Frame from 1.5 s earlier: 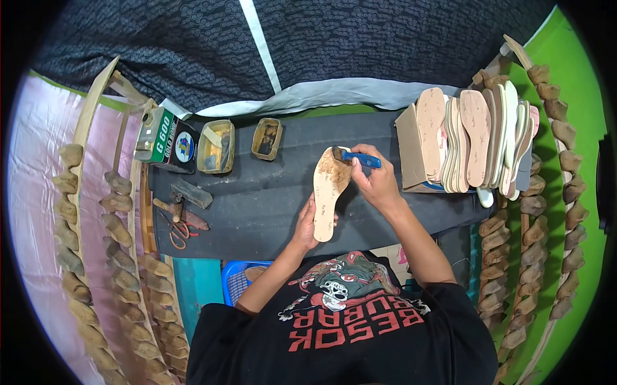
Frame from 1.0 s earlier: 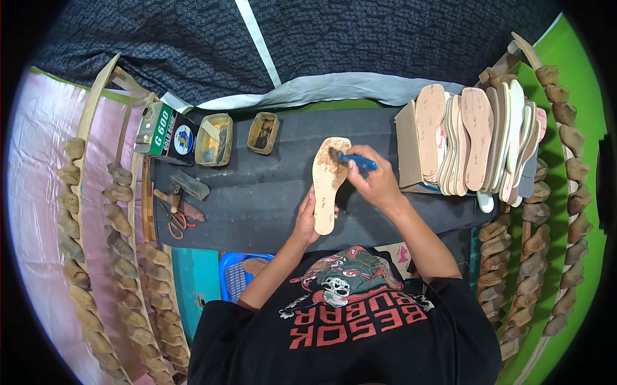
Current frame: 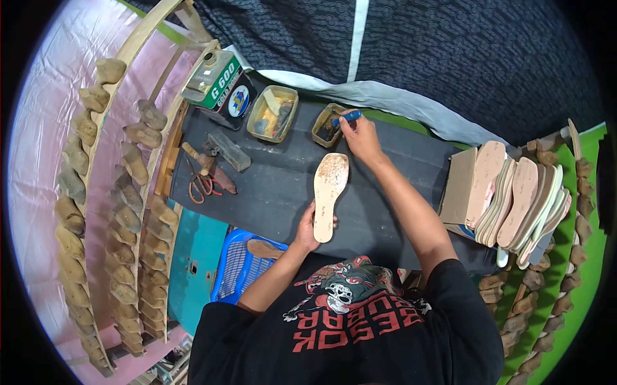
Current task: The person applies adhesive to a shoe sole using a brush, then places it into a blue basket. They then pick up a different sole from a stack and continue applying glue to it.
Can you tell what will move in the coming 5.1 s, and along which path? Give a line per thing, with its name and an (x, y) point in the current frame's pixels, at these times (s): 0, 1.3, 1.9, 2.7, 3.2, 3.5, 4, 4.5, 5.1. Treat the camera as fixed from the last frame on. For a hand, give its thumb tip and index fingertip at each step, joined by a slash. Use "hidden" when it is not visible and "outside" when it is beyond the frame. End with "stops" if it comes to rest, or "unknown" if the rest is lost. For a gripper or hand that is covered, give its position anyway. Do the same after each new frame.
beige shoe sole: (328, 194) (357, 176) (361, 182) (362, 181) (365, 182) (361, 179) (367, 179) (367, 177) (366, 172)
blue-handled glue brush: (346, 118) (386, 164) (395, 160) (396, 178) (381, 191) (371, 206) (394, 194) (380, 211) (413, 194)
left hand: (313, 203)/(326, 196) (336, 181)/(359, 181) (342, 187)/(366, 186) (341, 186)/(362, 182) (345, 189)/(361, 181) (342, 186)/(357, 177) (347, 188)/(362, 177) (347, 182)/(359, 170) (346, 181)/(359, 170)
right hand: (341, 119)/(344, 119) (385, 166)/(383, 160) (398, 159)/(393, 154) (396, 182)/(395, 173) (380, 201)/(381, 185) (373, 210)/(374, 196) (390, 196)/(394, 187) (379, 218)/(381, 205) (406, 199)/(412, 189)

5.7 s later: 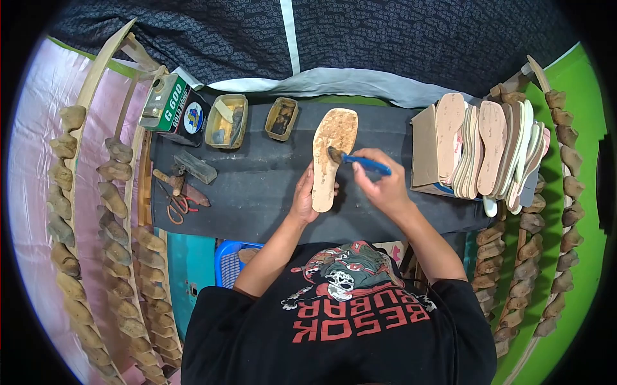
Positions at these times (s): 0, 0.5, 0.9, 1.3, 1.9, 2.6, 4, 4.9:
beige shoe sole: (329, 158) (328, 157) (331, 159) (338, 162) (332, 163) (353, 168) (360, 166) (338, 164)
blue-handled glue brush: (360, 162) (376, 148) (364, 151) (372, 148) (372, 164) (395, 164) (398, 176) (374, 178)
left hand: (308, 169)/(321, 155) (308, 169)/(322, 157) (309, 171)/(326, 158) (318, 171)/(333, 162) (317, 174)/(329, 167) (340, 178)/(350, 169) (345, 177)/(352, 165) (322, 174)/(332, 163)
right hand: (357, 167)/(360, 157) (371, 149)/(373, 143) (363, 153)/(364, 145) (373, 148)/(371, 141) (371, 166)/(368, 159) (393, 168)/(392, 160) (397, 178)/(395, 170) (374, 178)/(373, 171)

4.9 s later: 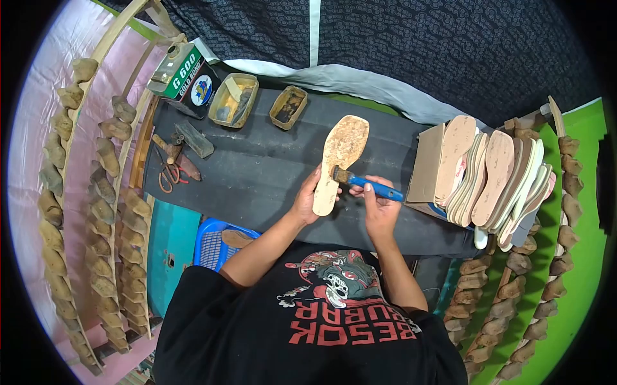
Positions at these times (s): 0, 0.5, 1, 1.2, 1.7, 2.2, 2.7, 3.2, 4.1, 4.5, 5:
beige shoe sole: (335, 164) (331, 163) (329, 162) (327, 164) (327, 166) (318, 170) (283, 176) (281, 166) (307, 150) (301, 148) (312, 149)
blue-handled glue brush: (367, 185) (374, 175) (359, 173) (351, 178) (356, 173) (352, 134) (296, 103) (303, 101) (318, 151) (314, 155) (313, 161)
left hand: (316, 170)/(329, 161) (312, 169)/(326, 161) (311, 169)/(324, 158) (310, 171)/(323, 161) (311, 173)/(323, 163) (301, 177)/(313, 168) (267, 185)/(279, 173) (266, 174)/(277, 163) (290, 156)/(302, 145) (282, 157)/(296, 143) (290, 157)/(305, 147)
right hand: (368, 185)/(368, 177) (371, 178)/(373, 169) (355, 177)/(358, 168) (350, 178)/(352, 169) (354, 174)/(356, 166) (347, 134)/(348, 130) (294, 103)/(298, 104) (302, 100)/(303, 98) (318, 150)/(316, 146) (312, 158)/(313, 151) (310, 172)/(312, 156)

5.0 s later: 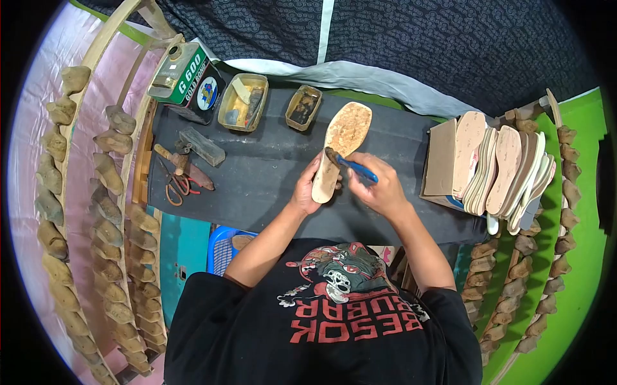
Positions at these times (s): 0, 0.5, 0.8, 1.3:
blue-handled glue brush: (351, 166) (347, 186) (351, 176) (359, 165)
right hand: (348, 176)/(351, 161) (348, 195)/(346, 180) (354, 189)/(352, 172) (361, 176)/(359, 162)

